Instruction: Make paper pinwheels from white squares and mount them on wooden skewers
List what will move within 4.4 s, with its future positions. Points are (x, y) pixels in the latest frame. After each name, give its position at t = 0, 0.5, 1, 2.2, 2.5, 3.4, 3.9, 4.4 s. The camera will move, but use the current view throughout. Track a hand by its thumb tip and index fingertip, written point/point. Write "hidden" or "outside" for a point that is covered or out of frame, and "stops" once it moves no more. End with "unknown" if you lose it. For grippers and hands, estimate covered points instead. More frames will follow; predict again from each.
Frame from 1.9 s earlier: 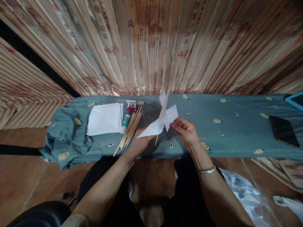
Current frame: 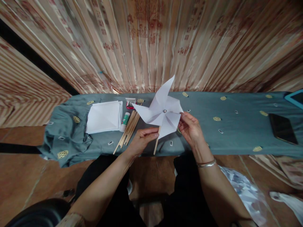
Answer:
right hand: (180, 115)/(180, 113) (181, 116)/(174, 117) (177, 123)/(172, 121) (180, 115)/(179, 109) (181, 115)/(183, 111) (165, 128)/(166, 122) (165, 133)/(164, 133) (175, 120)/(175, 109)

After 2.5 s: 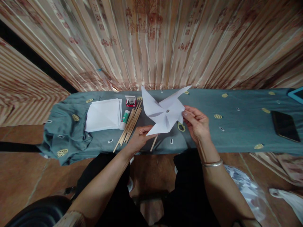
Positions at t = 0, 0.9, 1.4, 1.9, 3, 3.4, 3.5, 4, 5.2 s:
white paper pinwheel on wooden skewer: (166, 112) (159, 110) (159, 109) (166, 112) (163, 114) (161, 111) (160, 109) (164, 111) (163, 109)
left hand: (162, 135)/(161, 131) (157, 130)/(158, 124) (156, 130)/(159, 126) (161, 135)/(163, 133) (158, 132)/(160, 126) (158, 131)/(161, 128) (158, 131)/(160, 127) (160, 133)/(163, 129) (159, 130)/(160, 130)
right hand: (182, 113)/(184, 108) (165, 126)/(166, 120) (165, 131)/(164, 131) (175, 118)/(175, 107) (169, 123)/(166, 115) (161, 131)/(158, 124) (165, 129)/(162, 125) (177, 117)/(174, 113) (183, 108)/(171, 109)

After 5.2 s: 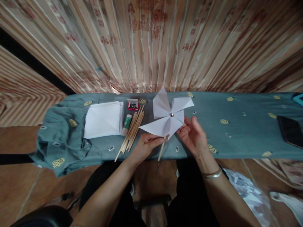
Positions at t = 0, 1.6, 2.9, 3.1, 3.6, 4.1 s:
white paper pinwheel on wooden skewer: (170, 116) (166, 119) (167, 121) (167, 121) (170, 126) (171, 124)
left hand: (167, 139)/(168, 139) (164, 141)/(164, 138) (160, 140)/(161, 136) (161, 141)/(160, 130) (164, 146)/(164, 143) (164, 145)/(164, 144)
right hand: (194, 115)/(180, 116) (178, 124)/(177, 121) (175, 127)/(173, 123) (177, 126)/(174, 123) (193, 119)/(193, 120) (184, 125)/(180, 122)

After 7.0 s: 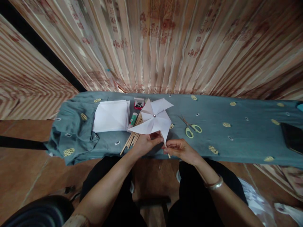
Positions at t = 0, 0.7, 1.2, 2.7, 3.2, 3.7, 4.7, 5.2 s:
white paper pinwheel on wooden skewer: (154, 118) (217, 93) (236, 101) (247, 104) (243, 103) (243, 105) (211, 107) (211, 107)
left hand: (165, 140)/(162, 139) (163, 141)/(156, 117) (159, 139)/(151, 117) (160, 140)/(156, 121) (158, 141)/(153, 122) (149, 140)/(150, 128) (125, 130)/(120, 119) (124, 131)/(121, 120)
right hand: (163, 153)/(163, 151) (208, 128)/(208, 130) (233, 123)/(234, 127) (252, 124)/(255, 126) (248, 117)/(259, 121) (248, 117)/(257, 119) (153, 136)/(150, 137) (146, 140)/(146, 142)

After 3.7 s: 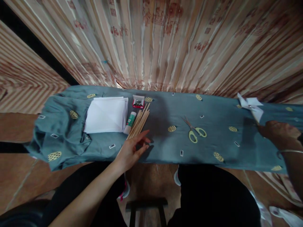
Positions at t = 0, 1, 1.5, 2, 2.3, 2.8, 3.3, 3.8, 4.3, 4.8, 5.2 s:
white paper pinwheel on wooden skewer: (252, 108) (231, 112) stops
white paper square: (106, 115) (106, 115) (106, 115) (106, 115) (106, 115) (105, 117) (104, 116) (103, 115) (138, 103) (161, 141) (167, 145)
left hand: (149, 145)/(150, 131) (122, 131)/(116, 118) (121, 132)/(118, 119) (102, 126)/(100, 115) (92, 124)/(89, 113) (90, 124)/(85, 113) (86, 123)/(80, 112) (86, 123)/(80, 112) (103, 124)/(88, 109) (149, 146)/(144, 125) (153, 150)/(157, 147)
right hand: (256, 122)/(266, 124) (153, 140)/(149, 140) (146, 145)/(145, 147) unknown

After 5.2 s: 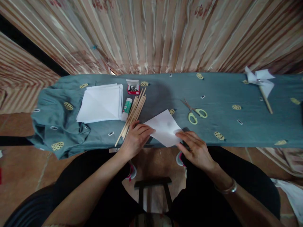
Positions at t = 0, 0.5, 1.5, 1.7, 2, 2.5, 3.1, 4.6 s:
left hand: (150, 135)/(155, 131) (159, 140)/(166, 130) (161, 148)/(164, 131) (161, 147)/(164, 130) (161, 148)/(164, 130) (155, 146)/(159, 130) (144, 147)/(148, 130) (154, 143)/(160, 142)
right hand: (177, 143)/(174, 135) (176, 129)/(176, 121) (176, 129)/(174, 123) (175, 129)/(173, 123) (170, 131)/(175, 118) (168, 132)/(173, 117) (190, 135)/(186, 125) (181, 134)/(175, 131)

